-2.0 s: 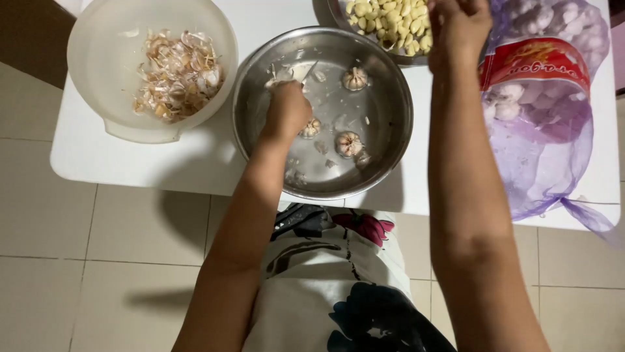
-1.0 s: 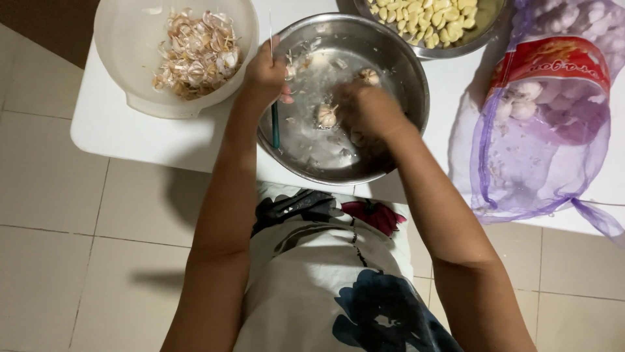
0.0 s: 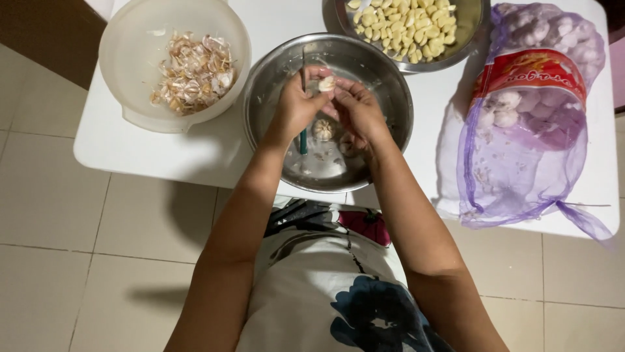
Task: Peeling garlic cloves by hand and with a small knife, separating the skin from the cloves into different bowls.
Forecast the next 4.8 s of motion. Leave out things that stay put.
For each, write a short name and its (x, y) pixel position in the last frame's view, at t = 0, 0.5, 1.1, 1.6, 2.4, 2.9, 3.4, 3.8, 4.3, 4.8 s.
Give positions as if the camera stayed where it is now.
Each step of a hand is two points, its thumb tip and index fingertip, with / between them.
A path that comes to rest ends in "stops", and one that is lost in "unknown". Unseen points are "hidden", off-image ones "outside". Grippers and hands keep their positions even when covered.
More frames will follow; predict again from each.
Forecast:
small knife with teal handle: (304, 100) (303, 102) (310, 102) (314, 106) (291, 103) (293, 101) (318, 100) stops
small garlic clove cluster: (326, 84) (337, 86) (331, 96) (331, 102) (319, 85) (339, 91) (347, 86) (347, 89) (345, 89) (340, 89)
left hand: (333, 94)/(331, 72) (333, 92)/(332, 78) (329, 105)/(326, 90) (330, 111)/(326, 101) (315, 86)/(316, 79) (317, 88)/(319, 82) (333, 92)/(341, 68) (340, 94)/(351, 73) (340, 94)/(346, 84) (332, 92)/(337, 84)
right hand: (336, 88)/(332, 80) (339, 87)/(339, 73) (338, 87)/(334, 77) (337, 92)/(331, 91) (330, 109)/(329, 102) (334, 94)/(340, 84) (353, 85)/(353, 78) (353, 86)/(352, 80) (349, 87)/(352, 85) (345, 87)/(345, 82)

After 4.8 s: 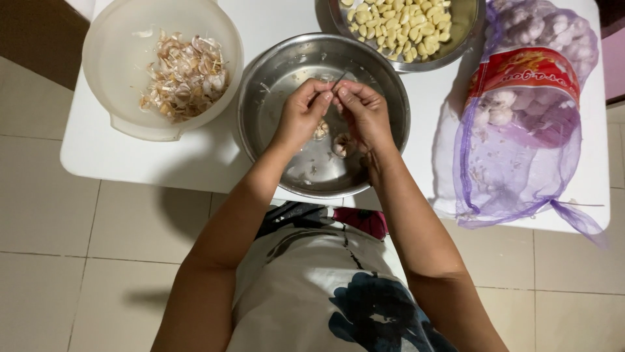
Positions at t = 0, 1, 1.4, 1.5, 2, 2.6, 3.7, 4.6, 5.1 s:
small knife with teal handle: (314, 103) (320, 106) (319, 105) (319, 105) (319, 116) (298, 109) (314, 120) (311, 128) (313, 121)
small garlic clove cluster: (336, 91) (341, 92) (340, 91) (339, 90) (340, 87) (348, 83) (344, 86) (343, 89) (338, 86)
left hand: (328, 94)/(332, 86) (340, 100)/(343, 80) (336, 97)/(339, 83) (336, 96)/(340, 83) (332, 93)/(338, 86) (302, 78)/(303, 67) (328, 96)/(336, 81) (331, 100)/(339, 86) (324, 94)/(331, 79)
right hand: (340, 89)/(340, 84) (349, 88)/(347, 83) (345, 89)/(347, 88) (346, 89)/(347, 88) (348, 88)/(347, 80) (356, 86)/(351, 73) (351, 86)/(349, 77) (355, 85)/(349, 80) (349, 91)/(345, 79)

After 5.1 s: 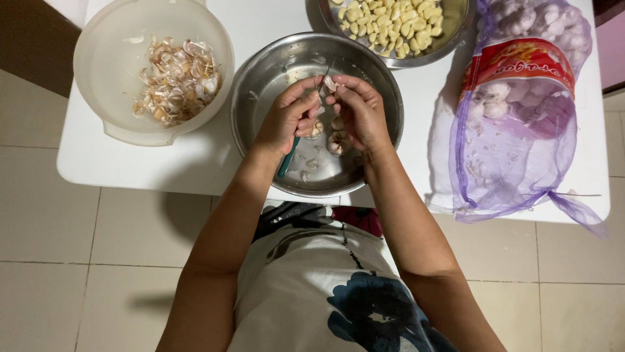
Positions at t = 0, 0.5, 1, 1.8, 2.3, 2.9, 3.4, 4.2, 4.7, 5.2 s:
small knife with teal handle: (306, 120) (306, 117) (312, 112) (307, 114) (313, 119) (313, 121) (309, 120) (297, 104) (291, 95) (300, 107)
garlic bulb: hidden hidden hidden hidden hidden hidden hidden (341, 92) (323, 90) (319, 89)
small garlic clove cluster: (330, 84) (331, 83) (338, 86) (338, 82) (340, 86) (340, 83) (348, 83) hidden hidden hidden
left hand: (316, 93)/(322, 78) (315, 93)/(318, 68) (330, 97)/(338, 73) (313, 90)/(318, 70) (325, 100)/(332, 79) (325, 97)/(331, 79) (318, 94)/(324, 75) (289, 107)/(293, 86) (311, 84)/(315, 87) (332, 86)/(321, 84)
right hand: (341, 89)/(337, 77) (341, 88)/(338, 75) (343, 89)/(343, 78) (343, 84)/(340, 78) (341, 83)/(344, 77) (340, 86)/(343, 75) (349, 83)/(346, 69) (373, 38)/(367, 33) (327, 101)/(326, 80) (329, 95)/(330, 89)

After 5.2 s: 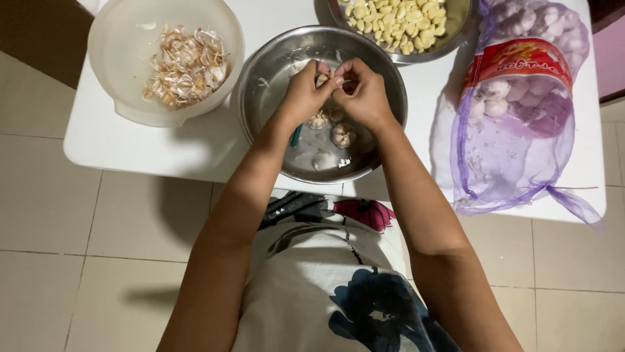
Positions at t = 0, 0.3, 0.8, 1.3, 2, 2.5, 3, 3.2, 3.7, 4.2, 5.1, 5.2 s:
small knife with teal handle: (308, 98) (311, 94) (306, 90) (310, 91) (327, 89) (325, 86) (325, 92) (317, 83) (324, 92) (320, 102) (325, 99) (327, 98)
left hand: (340, 77)/(329, 76) (340, 81)/(328, 77) (325, 64)/(327, 68) (330, 70)/(324, 68) (343, 87)/(351, 68) (339, 79)/(342, 72) (339, 81)/(343, 79) (328, 68)/(331, 63) (340, 83)/(345, 64) (336, 80)/(347, 71) (339, 85)/(351, 71) (340, 86)/(352, 73)
right hand: (337, 85)/(338, 79) (339, 86)/(336, 79) (352, 72)/(356, 60) (345, 79)/(350, 68) (352, 71)/(352, 59) (345, 73)/(345, 62) (350, 75)/(349, 58) (349, 79)/(347, 66) (350, 76)/(354, 64) (357, 73)/(359, 61) (354, 75)/(363, 52) (355, 75)/(363, 52)

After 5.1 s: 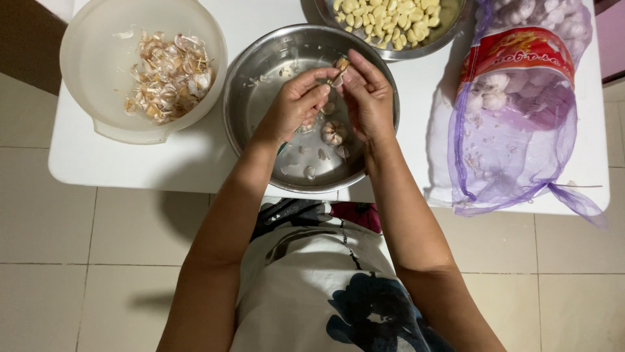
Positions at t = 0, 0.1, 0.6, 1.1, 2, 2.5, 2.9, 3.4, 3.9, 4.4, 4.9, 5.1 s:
small knife with teal handle: (312, 106) (315, 105) (225, 97) (140, 89) (302, 82) (303, 93) (299, 92) (296, 91) (286, 88) (302, 90) (314, 91) (313, 89)
garlic piece with thin stem: (328, 108) (328, 108) (328, 108) (328, 108) (328, 61) (318, 62) (318, 64) (319, 74) (330, 75) (334, 69) (340, 65) (340, 65)
left hand: (326, 91)/(338, 75) (328, 92)/(340, 77) (309, 72)/(323, 68) (151, 56)/(162, 41) (328, 63)/(325, 66) (317, 65)/(320, 58) (316, 69)/(316, 55) (321, 78)/(316, 70) (302, 64)/(303, 47) (320, 76)/(313, 46) (329, 85)/(334, 56) (328, 82)/(335, 55)
right hand: (343, 78)/(351, 53) (344, 78)/(351, 52) (351, 67)/(348, 58) (347, 88)/(333, 89) (331, 68)/(335, 48) (325, 68)/(322, 54) (324, 69)/(323, 58) (324, 73)/(323, 64) (336, 69)/(330, 61) (339, 69)/(340, 70) (342, 65)/(339, 55) (340, 65)/(336, 56)

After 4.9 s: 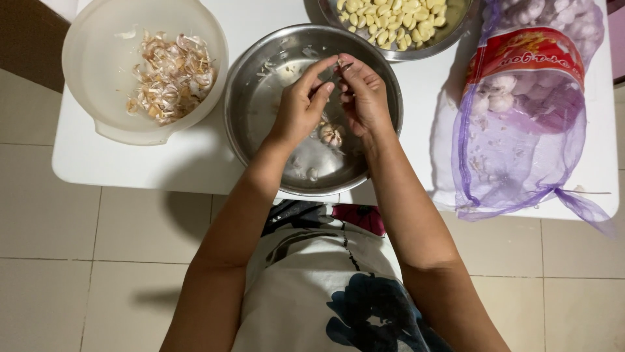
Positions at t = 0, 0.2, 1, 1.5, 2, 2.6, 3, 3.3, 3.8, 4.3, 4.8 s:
small knife with teal handle: (314, 93) (314, 91) (309, 91) (306, 96) (305, 95) (289, 103) (312, 99) (313, 97) (312, 99) (310, 105) (309, 109)
left hand: (330, 87)/(335, 58) (329, 84)/(336, 57) (326, 78)/(329, 68) (324, 81)/(331, 71) (319, 78)/(324, 69) (303, 68)/(305, 54) (332, 87)/(332, 56) (332, 87)/(334, 56) (328, 83)/(335, 60) (322, 80)/(329, 57) (323, 82)/(331, 62)
right hand: (344, 67)/(341, 57) (341, 67)/(338, 57) (330, 71)/(330, 62) (335, 70)/(336, 63) (333, 72)/(331, 69) (339, 74)/(338, 62) (344, 71)/(346, 52) (343, 70)/(345, 53) (342, 70)/(344, 55) (343, 70)/(344, 57) (331, 77)/(340, 62)

